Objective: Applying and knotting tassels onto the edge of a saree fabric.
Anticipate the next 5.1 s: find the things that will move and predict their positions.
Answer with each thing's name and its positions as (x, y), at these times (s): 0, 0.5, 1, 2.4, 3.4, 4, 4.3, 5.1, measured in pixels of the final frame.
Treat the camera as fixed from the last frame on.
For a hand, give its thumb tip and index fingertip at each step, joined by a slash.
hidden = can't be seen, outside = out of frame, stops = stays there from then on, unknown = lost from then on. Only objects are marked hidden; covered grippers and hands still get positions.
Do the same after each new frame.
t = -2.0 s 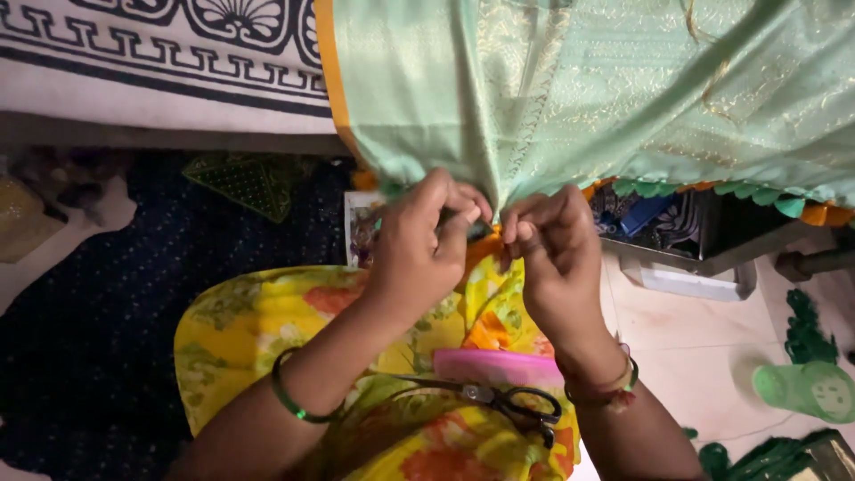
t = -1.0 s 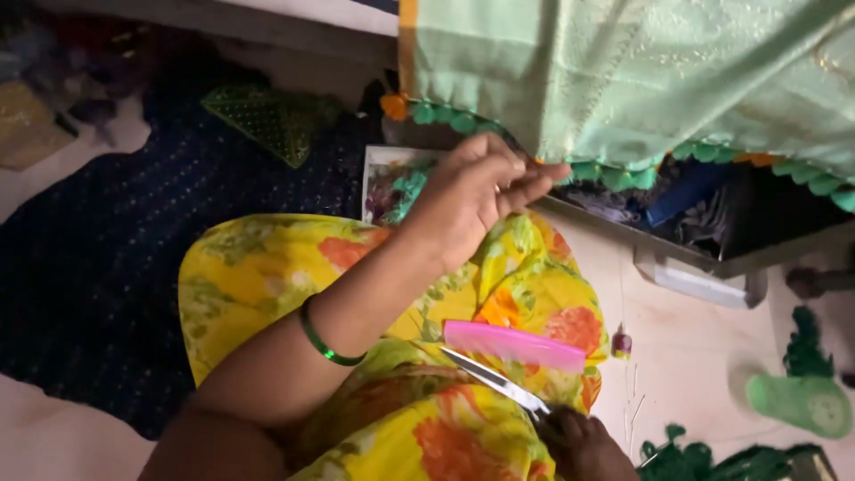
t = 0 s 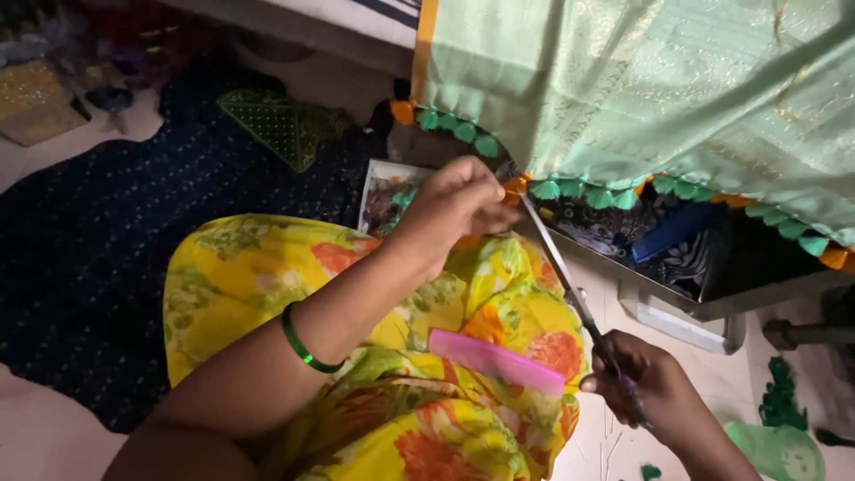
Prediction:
metal scissors with black handles: (580, 305) (640, 297) (590, 234) (483, 377) stops
pink plastic comb: (496, 361) (496, 361) (496, 361) (496, 361) (521, 345) (509, 352) stops
long orange thread skein: (512, 192) (519, 201) (509, 204) (385, 301) (313, 335) (312, 248) stops
short orange thread bundle with needle: (484, 323) (484, 323) (484, 323) (484, 323) (522, 307) (511, 277) (507, 280) (530, 276)
mint green saree with tassels: (628, 94) (649, 92) (658, 98) (637, 166) stops
left hand: (500, 184)/(494, 192) (525, 192)/(529, 201) (516, 200)/(524, 208) (328, 364)/(336, 379) (196, 349)/(209, 334) (381, 240)/(382, 235) (512, 294)/(507, 282) (519, 177)/(514, 165)
right hand: (584, 384)/(604, 379) (634, 372)/(682, 360) (596, 303)/(639, 270) (548, 335)/(543, 330) (550, 341)/(552, 342) (550, 290)/(554, 282) (525, 274)/(531, 263) (565, 243)/(561, 232)

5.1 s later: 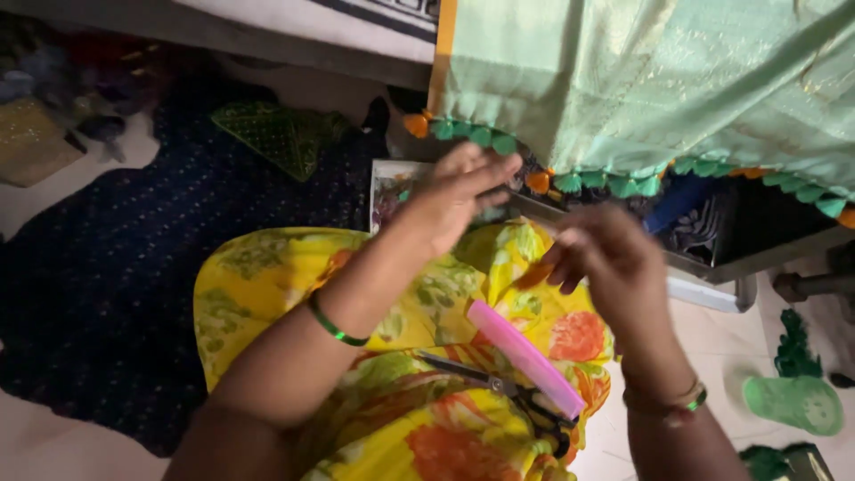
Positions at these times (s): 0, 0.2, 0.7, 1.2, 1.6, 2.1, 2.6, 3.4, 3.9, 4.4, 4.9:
short orange thread bundle with needle: (534, 274) (522, 257) (509, 222) (522, 210) (526, 205) (534, 196) (516, 193) (546, 188) (494, 199) (500, 194) (506, 188)
mint green saree with tassels: (641, 87) (641, 87) (619, 73) (614, 73) (622, 65) (625, 55) (628, 46) (634, 57) (630, 72) stops
left hand: (514, 173)/(508, 160) (514, 171)/(516, 176) (508, 187)/(506, 179) (513, 187)/(510, 172) (515, 166)/(518, 189) (521, 181)/(518, 167) (516, 165)/(521, 162) (505, 204)/(510, 191) (488, 198)/(493, 205) (478, 198)/(485, 182) (506, 200)/(502, 195)
right hand: (567, 236)/(561, 224) (536, 234)/(530, 224) (531, 212)/(522, 202) (534, 204)/(527, 192) (516, 202)/(516, 188) (568, 176)/(579, 160) (549, 174)/(560, 180) (606, 174)/(621, 171) (501, 274)/(488, 259) (515, 183)/(503, 187) (536, 177)/(515, 168)

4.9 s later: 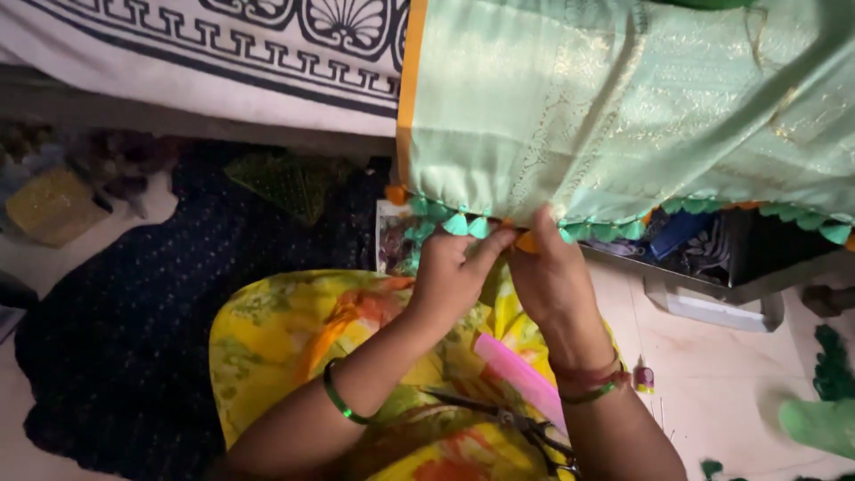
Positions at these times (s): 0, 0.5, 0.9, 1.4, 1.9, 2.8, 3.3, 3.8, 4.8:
mint green saree with tassels: (621, 114) (628, 121) (672, 104) (677, 110) (675, 107) (645, 109) (615, 114) (603, 126) (618, 116)
left hand: (508, 241)/(505, 235) (505, 235)/(501, 225) (511, 231)/(511, 247) (501, 222)/(500, 225) (502, 225)/(500, 230) (515, 226)/(516, 232) (515, 219)/(522, 232) (521, 220)/(523, 229) (503, 212)/(510, 218)
right hand: (538, 217)/(516, 208) (523, 239)/(502, 242) (513, 245)/(496, 255) (768, 180)/(769, 168) (772, 218)/(760, 216) (555, 284)/(560, 274) (630, 283)/(624, 277) (530, 269)/(526, 257) (838, 295)/(837, 278)

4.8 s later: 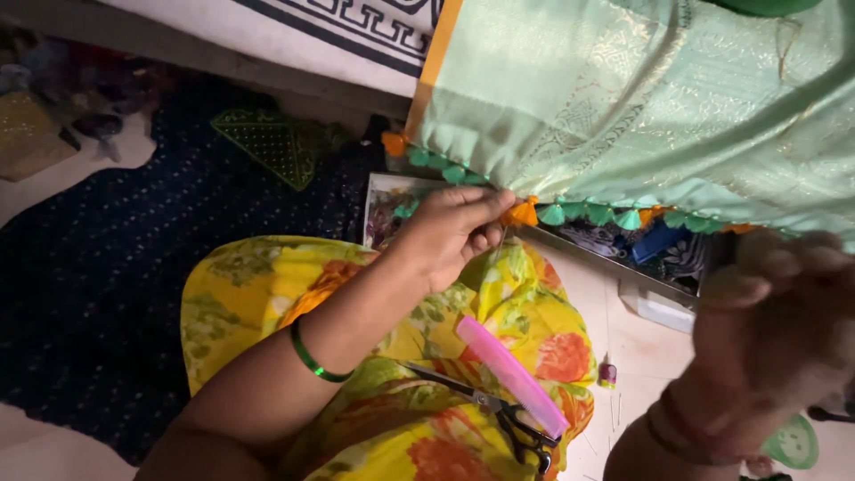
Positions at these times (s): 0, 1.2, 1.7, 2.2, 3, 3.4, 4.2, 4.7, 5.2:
mint green saree with tassels: (635, 114) (634, 116) (643, 110) (669, 85) (644, 104) (658, 102) (673, 91) (678, 101) (677, 93)
left hand: (505, 198)/(510, 205) (511, 205)/(519, 215) (514, 224)/(512, 226) (499, 200)/(501, 198) (497, 204)/(503, 205) (495, 204)/(496, 200) (502, 205)/(502, 209) (495, 203)/(490, 196) (507, 205)/(506, 201)
right hand: (825, 312)/(829, 296) (540, 301)/(539, 259) (532, 225)/(508, 206) (506, 174)/(482, 159) (517, 213)/(525, 201) (556, 249)/(532, 231) (507, 223)/(512, 197) (517, 197)/(493, 178) (540, 190)/(541, 177)

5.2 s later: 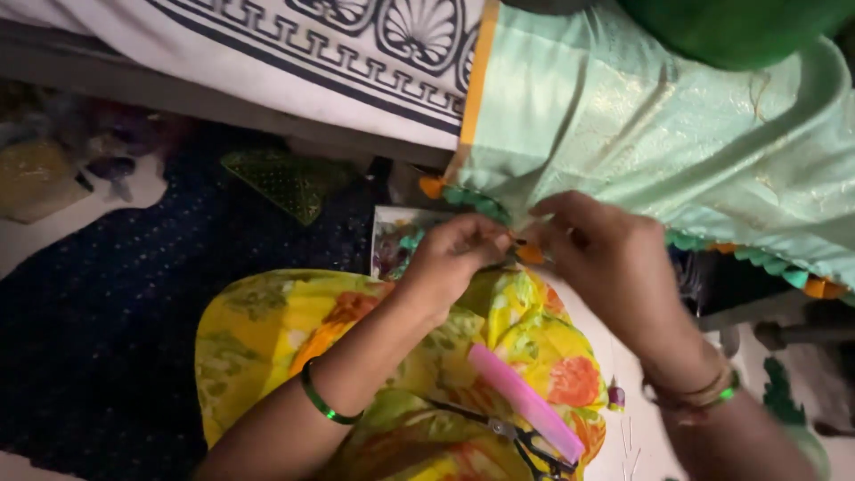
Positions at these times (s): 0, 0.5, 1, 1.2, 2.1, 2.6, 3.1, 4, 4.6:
mint green saree with tassels: (655, 140) (649, 142) (641, 143) (642, 146) (635, 147) (640, 149) (639, 153) stops
left hand: (504, 244)/(502, 240) (506, 253)/(497, 245) (510, 237)/(490, 244) (495, 231)/(482, 231) (489, 238)/(485, 232) (508, 264)/(506, 256) (503, 265)/(502, 255) (489, 271)/(490, 259) (505, 275)/(500, 271)
right hand: (534, 232)/(535, 220) (523, 242)/(516, 249) (524, 238)/(518, 246) (522, 243)/(516, 247) (514, 246)/(515, 252) (526, 264)/(526, 251) (548, 293)/(529, 276) (517, 274)/(505, 250) (529, 267)/(528, 256)

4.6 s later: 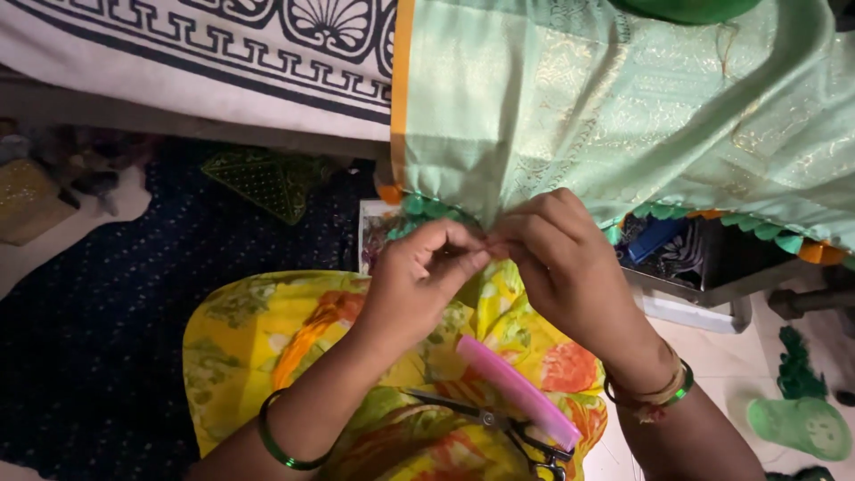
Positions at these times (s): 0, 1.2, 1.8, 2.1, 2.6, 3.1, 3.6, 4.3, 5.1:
short orange thread bundle with needle: hidden (502, 240) (482, 247) (487, 242) (485, 244) (484, 246) (472, 241) (477, 240) (481, 238)
mint green saree with tassels: (617, 118) (635, 113) (618, 113) (618, 115) (614, 114) (607, 113) (602, 113) (628, 112) (616, 115)
left hand: (483, 257)/(478, 253) (470, 244)/(488, 226) (460, 228)/(450, 227) (477, 236)/(475, 235) (503, 255)/(515, 230) (495, 241)/(491, 234) (464, 236)/(455, 233) (507, 253)/(499, 241) (460, 246)/(451, 248)
right hand: (504, 247)/(501, 235) (522, 250)/(524, 238) (530, 260)/(501, 243) (508, 263)/(502, 248) (536, 243)/(535, 231) (534, 232)/(530, 213) (492, 231)/(483, 216) (524, 261)/(519, 241) (507, 259)/(512, 255)

